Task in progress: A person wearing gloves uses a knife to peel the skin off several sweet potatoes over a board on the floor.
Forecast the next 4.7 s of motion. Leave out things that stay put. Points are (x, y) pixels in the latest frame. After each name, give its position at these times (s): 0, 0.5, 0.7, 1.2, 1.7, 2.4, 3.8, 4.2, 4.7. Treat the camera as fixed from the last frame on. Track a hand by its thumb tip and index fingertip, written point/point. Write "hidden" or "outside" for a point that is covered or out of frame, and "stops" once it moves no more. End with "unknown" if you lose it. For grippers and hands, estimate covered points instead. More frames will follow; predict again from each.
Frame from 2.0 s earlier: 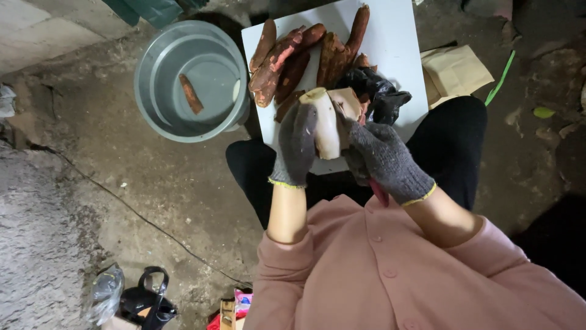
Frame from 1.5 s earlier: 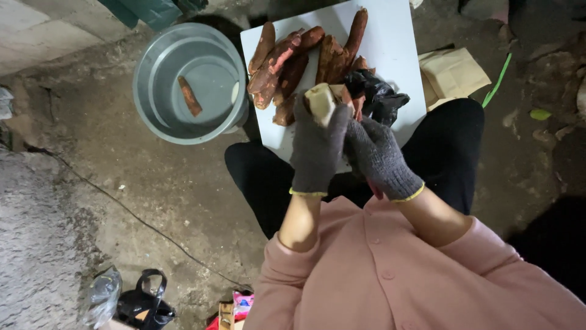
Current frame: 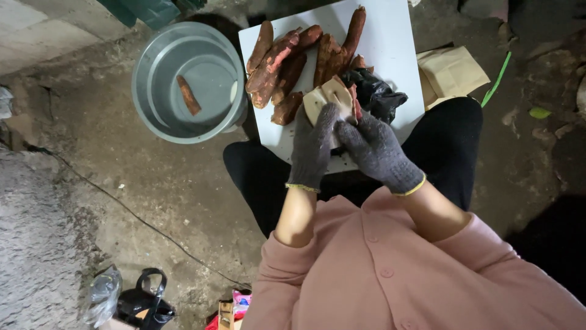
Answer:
peeled white sweet potato piece: (318, 112) (321, 120) (320, 119) (311, 108) (280, 110) (365, 125) (330, 151) (345, 149) (337, 162)
pink-handled knife: (371, 181) (374, 182) (380, 182) hidden hidden (421, 132) hidden (416, 122) hidden
large piece of sweet potato peel: (342, 97) (344, 103) (343, 105) (340, 113) (411, 57) (394, 71) (393, 82) (398, 84) (403, 85)
black plastic bag: (375, 95) (375, 95) (375, 95) (375, 95) (375, 95) (375, 95) (375, 95) (333, 103) (349, 100)
left hand: (333, 100)/(314, 94) (317, 120)/(312, 101) (313, 117)/(310, 104) (325, 105)/(306, 88) (294, 103)/(283, 102) (377, 137)/(371, 109) (336, 163)/(336, 135) (359, 164)/(356, 127) (346, 179)/(346, 146)
right hand: (337, 125)/(338, 128) (351, 122)/(348, 134) (342, 126)/(343, 133) (343, 130)/(336, 112) (419, 91)/(408, 79) (389, 93)/(393, 82) (405, 95)/(399, 95) (360, 127)/(362, 117) (405, 88)/(408, 74)

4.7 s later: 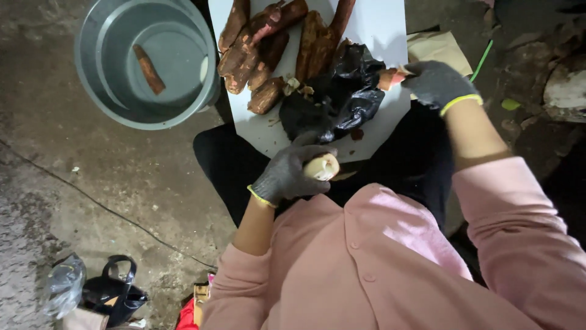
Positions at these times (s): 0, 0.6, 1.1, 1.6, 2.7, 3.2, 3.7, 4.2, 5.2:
peeled white sweet potato piece: (321, 168) (244, 124) (319, 148) (307, 149) (323, 139) (316, 147) (281, 145) (308, 119) (254, 75)
pink-handled knife: hidden hidden (416, 141) (390, 143) (385, 139) (393, 137) (405, 136) (383, 117) hidden
large piece of sweet potato peel: (392, 79) (333, 121) (328, 123) (323, 126) hidden hidden hidden hidden hidden
black plastic bag: (337, 99) (327, 116) (335, 106) (328, 118) (328, 113) (323, 110) (335, 113) (343, 115) (313, 100)
left hand: (330, 187)/(331, 150) (269, 135)/(257, 107) (333, 163)/(329, 141) (322, 166)/(320, 136) (336, 152)/(332, 129) (327, 168)/(332, 131) (292, 161)/(297, 120) (326, 122)/(320, 107) (270, 69)/(244, 67)
right hand: (394, 83)/(398, 67) (340, 128)/(336, 121) (335, 141)/(330, 125) (335, 117)/(332, 102) (343, 91)/(336, 86) (342, 106)/(345, 90) (358, 105)/(355, 93) (367, 74)/(363, 68) (296, 48)/(293, 29)

